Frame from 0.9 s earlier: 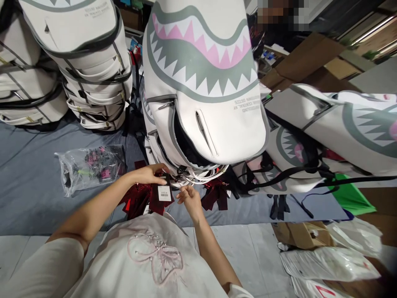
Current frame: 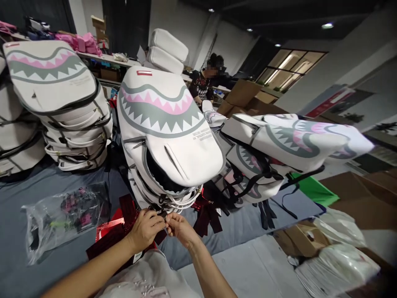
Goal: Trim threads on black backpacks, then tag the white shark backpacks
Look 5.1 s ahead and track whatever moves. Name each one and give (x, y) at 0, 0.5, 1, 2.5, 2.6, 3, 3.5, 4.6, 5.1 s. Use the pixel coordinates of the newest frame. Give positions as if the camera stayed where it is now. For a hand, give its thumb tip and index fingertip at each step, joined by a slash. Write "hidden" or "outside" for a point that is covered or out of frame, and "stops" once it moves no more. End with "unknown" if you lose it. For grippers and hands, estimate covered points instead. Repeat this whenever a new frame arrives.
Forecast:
red hang tag set with barcode label: (161, 233) (160, 234) (161, 235) hidden hidden (159, 239) (159, 242) (159, 238) (160, 226)
left hand: (161, 226)/(167, 226) (157, 219)/(159, 225) (157, 219)/(158, 226) (161, 221)/(161, 220) (160, 223)/(160, 222) (160, 223)/(160, 222) (161, 222)/(161, 221) (159, 222)/(161, 223) (158, 189)/(157, 184)
right hand: (166, 218)/(167, 221) (160, 213)/(161, 215) (161, 211)/(161, 215) unknown

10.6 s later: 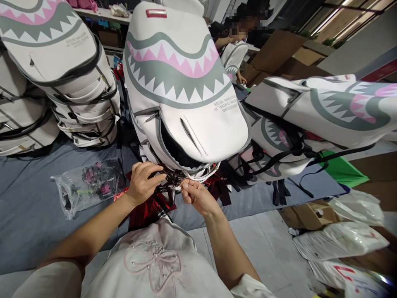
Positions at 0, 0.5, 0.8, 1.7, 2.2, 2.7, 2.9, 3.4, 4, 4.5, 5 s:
left hand: (160, 176)/(166, 177) (175, 185)/(176, 188) (173, 186)/(177, 190) (172, 186)/(172, 190) (172, 186)/(174, 193) (170, 185)/(173, 189) (169, 184)/(173, 188) (170, 185)/(173, 188) stops

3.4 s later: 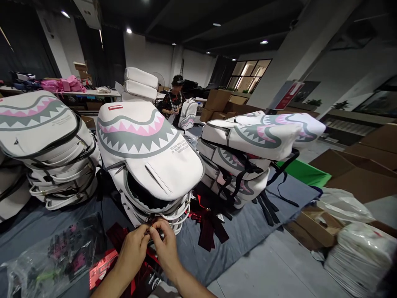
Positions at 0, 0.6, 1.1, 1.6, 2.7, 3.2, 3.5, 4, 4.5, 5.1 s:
bunch of red hang tags: (109, 260) (109, 260) (109, 260) (109, 260) (109, 260) (107, 245) (106, 237) (60, 281) outside outside
red hang tag set with barcode label: (151, 252) (150, 251) (149, 252) (148, 253) (154, 242) stops
red hang tag set with barcode label: (143, 283) (143, 283) (143, 283) (143, 283) (143, 283) (142, 287) (141, 290) (141, 295) outside outside
left hand: (146, 233)/(150, 236) (147, 232)/(151, 237) (147, 232)/(151, 236) (148, 231)/(151, 235) (123, 236)/(122, 227) unknown
right hand: (152, 228)/(152, 233) (152, 228)/(152, 233) (152, 228)/(152, 232) (154, 228)/(153, 233) (168, 227)/(169, 231) (149, 279)/(151, 282) outside (158, 292)/(158, 280) (155, 274)/(152, 268) outside

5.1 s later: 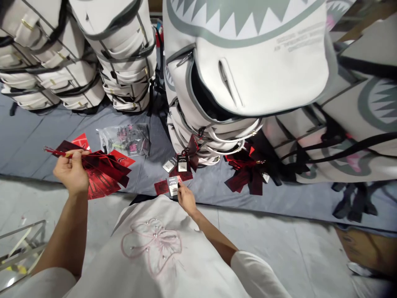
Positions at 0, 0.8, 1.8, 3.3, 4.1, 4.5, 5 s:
bunch of red hang tags: (98, 167) (32, 145) (71, 141) stops
red hang tag set with barcode label: (169, 185) (127, 167) (118, 163) (124, 161) (129, 170) (129, 170) (133, 171)
clear plastic bag of small parts: (125, 140) (125, 140) (125, 140) (125, 140) (129, 135) (137, 130) (135, 132)
left hand: (78, 152)/(81, 151) (18, 124)/(25, 123) (103, 150)/(110, 147) (116, 168)/(117, 171) (135, 150)/(141, 142) (135, 150)/(138, 149) (134, 166)/(132, 160)
right hand: (179, 191)/(177, 191) (133, 171)/(132, 170) (123, 165)/(124, 168) (139, 159)/(142, 164) (151, 161)/(155, 165) (156, 154)/(159, 157) (144, 157)/(147, 163)

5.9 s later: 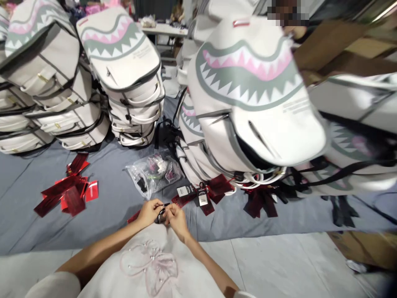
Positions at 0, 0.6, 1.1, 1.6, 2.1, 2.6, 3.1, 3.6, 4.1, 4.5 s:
red hang tag set with barcode label: (159, 215) (162, 216) (161, 216) (162, 207) (149, 210) (151, 211) (156, 207) (161, 206) (162, 208) (156, 193)
left hand: (162, 207)/(163, 207) (164, 209)/(165, 210) (166, 207)/(163, 211) (158, 200)/(159, 204) (148, 214)/(149, 206) (149, 215)/(150, 208) (158, 195)/(160, 193) (161, 201)/(165, 195) (158, 200)/(166, 198) (158, 204)/(167, 205)
right hand: (164, 207)/(166, 211) (165, 205)/(166, 208) (165, 207)/(165, 206) (166, 209)/(166, 212) (171, 212)/(170, 215) (172, 213)/(171, 216) (168, 207)/(169, 213) (169, 202)/(170, 209) (171, 202)/(170, 209) (170, 205)/(169, 212)

